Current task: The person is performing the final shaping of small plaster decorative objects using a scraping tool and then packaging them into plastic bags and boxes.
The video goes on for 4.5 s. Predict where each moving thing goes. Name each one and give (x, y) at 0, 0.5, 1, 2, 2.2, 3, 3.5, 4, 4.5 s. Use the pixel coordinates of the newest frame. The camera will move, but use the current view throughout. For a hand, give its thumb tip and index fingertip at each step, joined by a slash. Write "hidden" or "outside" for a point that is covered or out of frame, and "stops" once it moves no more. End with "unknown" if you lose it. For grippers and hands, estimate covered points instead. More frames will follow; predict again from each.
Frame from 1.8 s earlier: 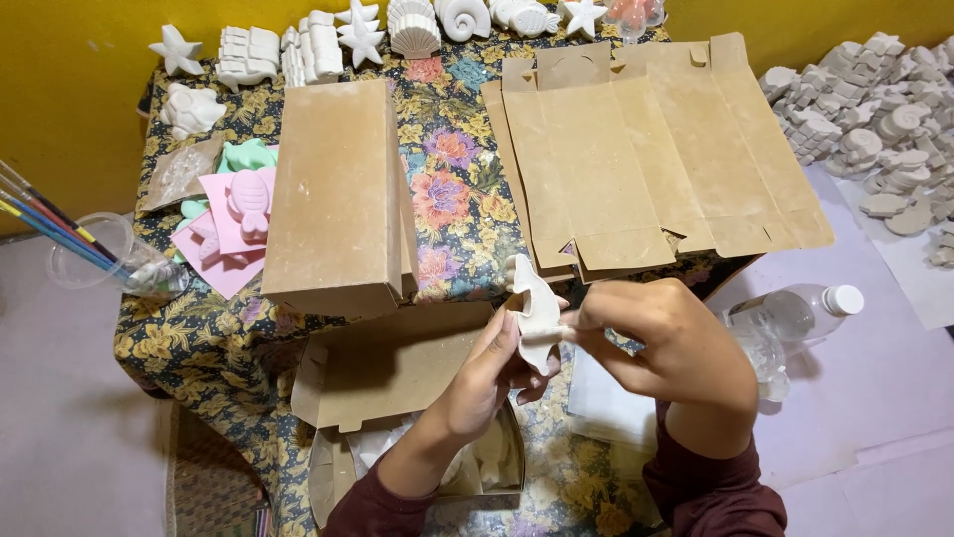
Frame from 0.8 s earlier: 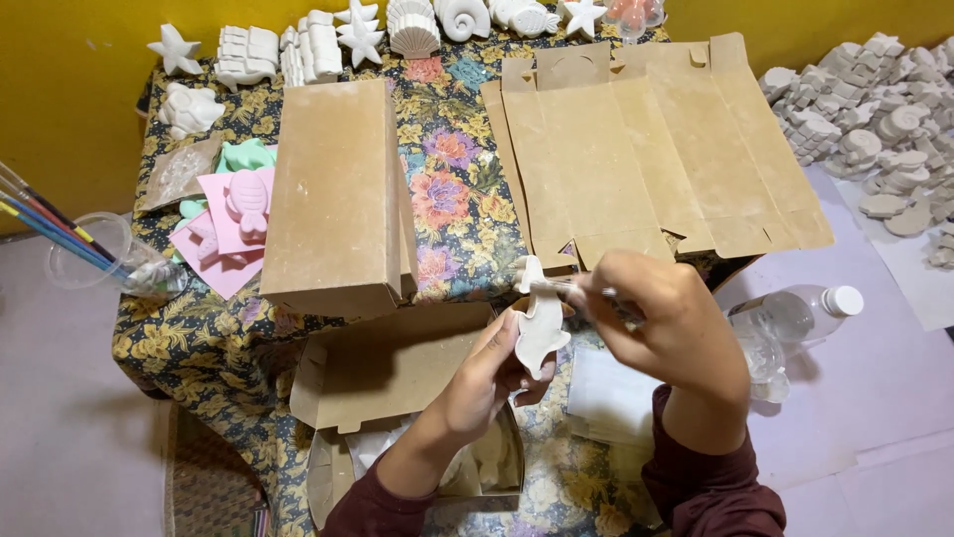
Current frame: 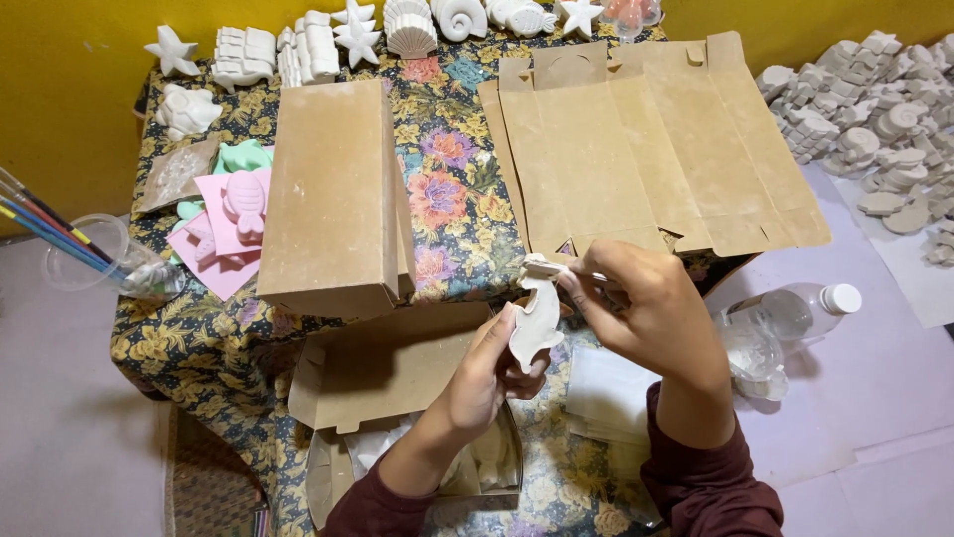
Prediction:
white plaster dolphin: (537, 318) (534, 321) (500, 306) (507, 318) (507, 312) (519, 317) (487, 301) (511, 344) (566, 350)
flat metal scraping tool: (563, 268) (579, 300) (548, 373) (536, 285) (537, 311) (544, 299) (547, 257) (554, 345) (564, 341)
left hand: (510, 312)/(557, 325) (512, 314)/(555, 322) (465, 278)/(547, 291) (471, 281)/(538, 302) (475, 287)/(527, 291) (491, 291)/(548, 287) (453, 274)/(514, 286) (490, 316)/(534, 337) (535, 367)/(532, 346)
right hand: (566, 285)/(582, 291) (544, 310)/(542, 229) (512, 361)/(495, 339) (552, 294)/(559, 295) (557, 319)/(559, 320) (570, 304)/(572, 310) (563, 273)/(555, 261) (554, 361)/(549, 313) (589, 332)/(567, 319)

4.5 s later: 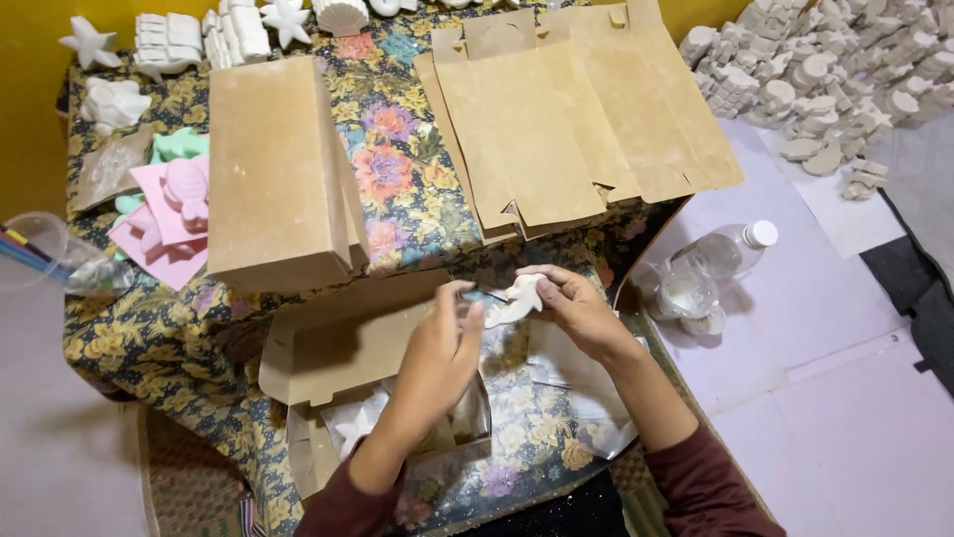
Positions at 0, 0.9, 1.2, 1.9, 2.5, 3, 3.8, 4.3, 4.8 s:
white plaster dolphin: (517, 301) (514, 316) (514, 316) (514, 316) (514, 316) (514, 316) (514, 316) (508, 319) (528, 340)
translucent plastic bag: (578, 365) (578, 365) (591, 338) (517, 360) (459, 374) (453, 389) (458, 375) (414, 365) (413, 363)
left hand: (483, 312)/(481, 296) (577, 392)/(578, 368) (600, 390)/(582, 343) (492, 358)/(492, 417) (435, 386)/(420, 360) (429, 413)/(389, 375) (444, 379)/(426, 360) (388, 369)/(361, 350) (389, 369)/(364, 351)
right hand: (535, 281)/(516, 273) (585, 349)/(575, 335) (608, 303)/(597, 310) (590, 376)/(594, 319) (504, 386)/(502, 377) (531, 377)/(522, 358) (513, 395)/(511, 363) (518, 331)/(509, 287) (542, 362)/(542, 337)

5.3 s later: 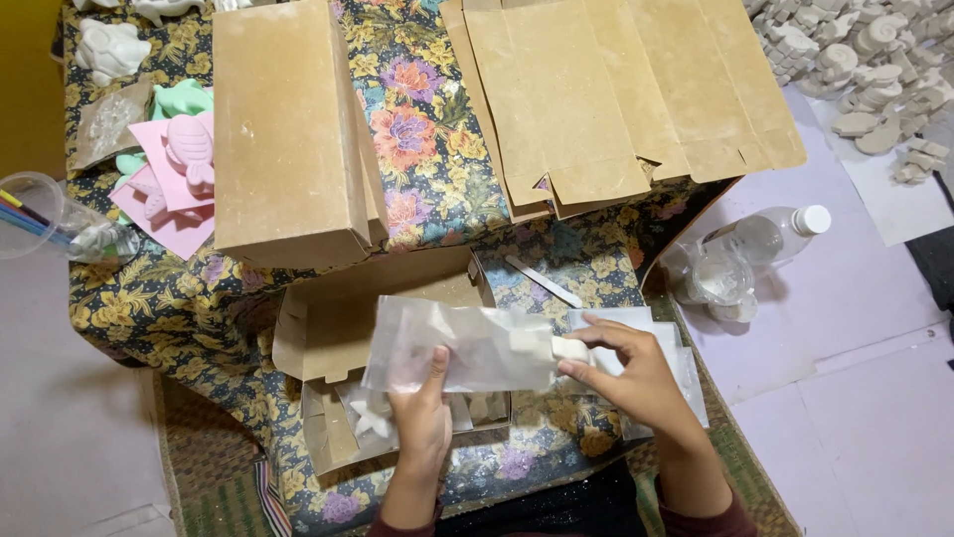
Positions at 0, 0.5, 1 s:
white plaster dolphin: (549, 346) (523, 347) (511, 332)
translucent plastic bag: (459, 348) (472, 347) (493, 333)
left hand: (440, 353)/(398, 322) (471, 357)/(444, 326) (508, 368)/(477, 334)
right hand: (564, 369)/(564, 338) (532, 371)/(523, 344) (519, 372)/(520, 347)

